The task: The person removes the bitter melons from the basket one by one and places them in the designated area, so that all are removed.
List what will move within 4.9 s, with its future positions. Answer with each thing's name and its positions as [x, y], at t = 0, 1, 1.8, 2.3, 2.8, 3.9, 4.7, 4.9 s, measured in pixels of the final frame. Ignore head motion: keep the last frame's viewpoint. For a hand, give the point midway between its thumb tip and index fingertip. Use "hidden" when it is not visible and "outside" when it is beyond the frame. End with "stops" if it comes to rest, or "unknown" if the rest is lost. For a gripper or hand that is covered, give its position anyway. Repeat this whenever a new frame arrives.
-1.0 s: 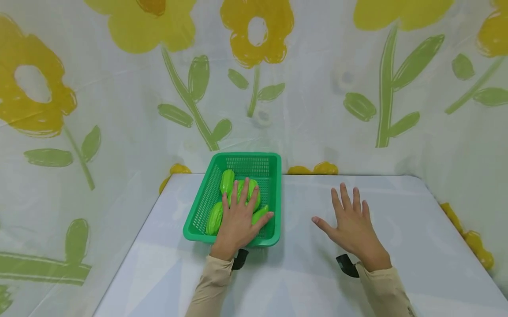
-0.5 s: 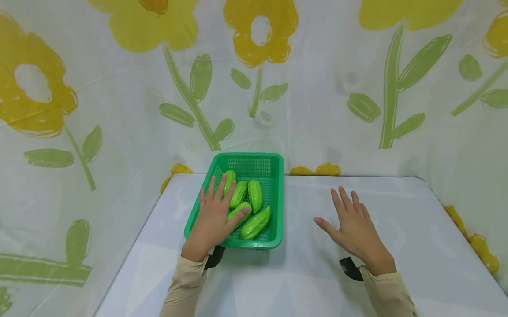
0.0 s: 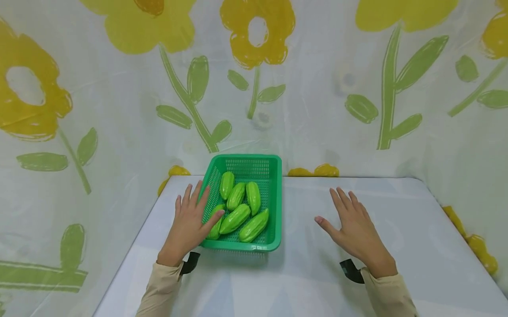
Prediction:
right hand: [324, 204] [322, 203] [320, 204] [312, 192] [290, 174] [251, 168] [250, 179] [250, 180]

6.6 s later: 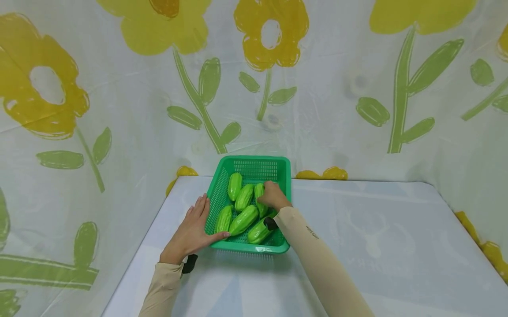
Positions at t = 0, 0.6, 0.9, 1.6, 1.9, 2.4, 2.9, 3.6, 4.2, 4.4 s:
green bitter melon: [260, 198] [258, 197] [258, 192] [259, 186] [264, 182] [272, 179] [282, 179] [297, 180] [305, 185] [306, 188]
right hand: [259, 192] [258, 192] [259, 185] [261, 179] [266, 175] [276, 173] [286, 174] [302, 176] [311, 181] [311, 184]

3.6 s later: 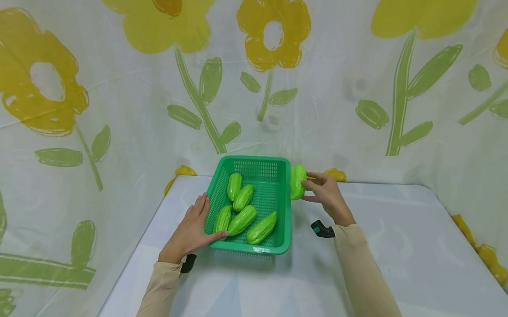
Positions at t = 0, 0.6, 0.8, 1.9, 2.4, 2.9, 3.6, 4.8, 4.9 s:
green bitter melon: [298, 181] [305, 186] [306, 189] [310, 199] [309, 201] [308, 204] [305, 207] stops
right hand: [302, 177] [310, 182] [311, 186] [315, 196] [314, 199] [312, 202] [308, 205] stops

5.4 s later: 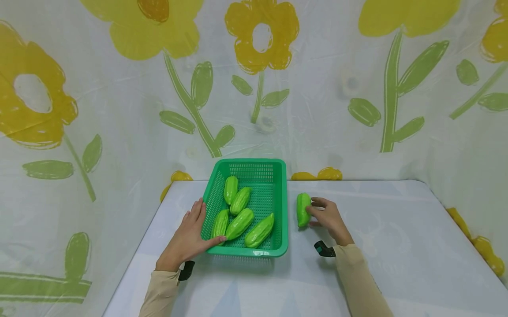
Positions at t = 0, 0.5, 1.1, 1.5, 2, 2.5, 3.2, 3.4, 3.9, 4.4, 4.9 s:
right hand: [308, 205] [318, 196] [311, 173] [290, 164] [264, 166] [251, 174] [246, 184] [245, 186] [243, 191] [241, 194] [240, 194]

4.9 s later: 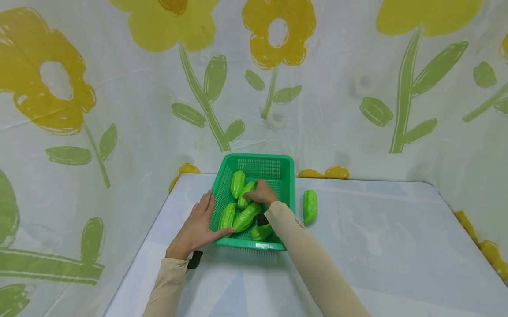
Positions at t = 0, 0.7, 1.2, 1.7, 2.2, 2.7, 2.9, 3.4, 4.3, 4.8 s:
green bitter melon: [247, 195] [248, 192] [248, 187] [248, 183] [253, 180] [263, 179] [269, 179] [286, 180] [310, 187] [319, 190]
right hand: [248, 189] [248, 186] [249, 181] [248, 176] [255, 174] [266, 174] [272, 174] [291, 177] [315, 183] [325, 187]

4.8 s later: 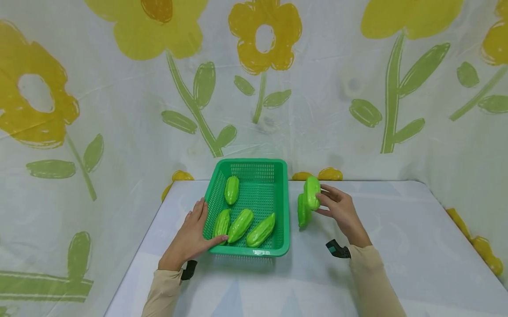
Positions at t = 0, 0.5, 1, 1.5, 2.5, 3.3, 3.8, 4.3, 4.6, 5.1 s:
green bitter melon: [312, 193] [317, 196] [321, 197] [322, 200] [321, 206] [320, 208] stops
right hand: [318, 189] [323, 192] [328, 193] [328, 196] [327, 203] stops

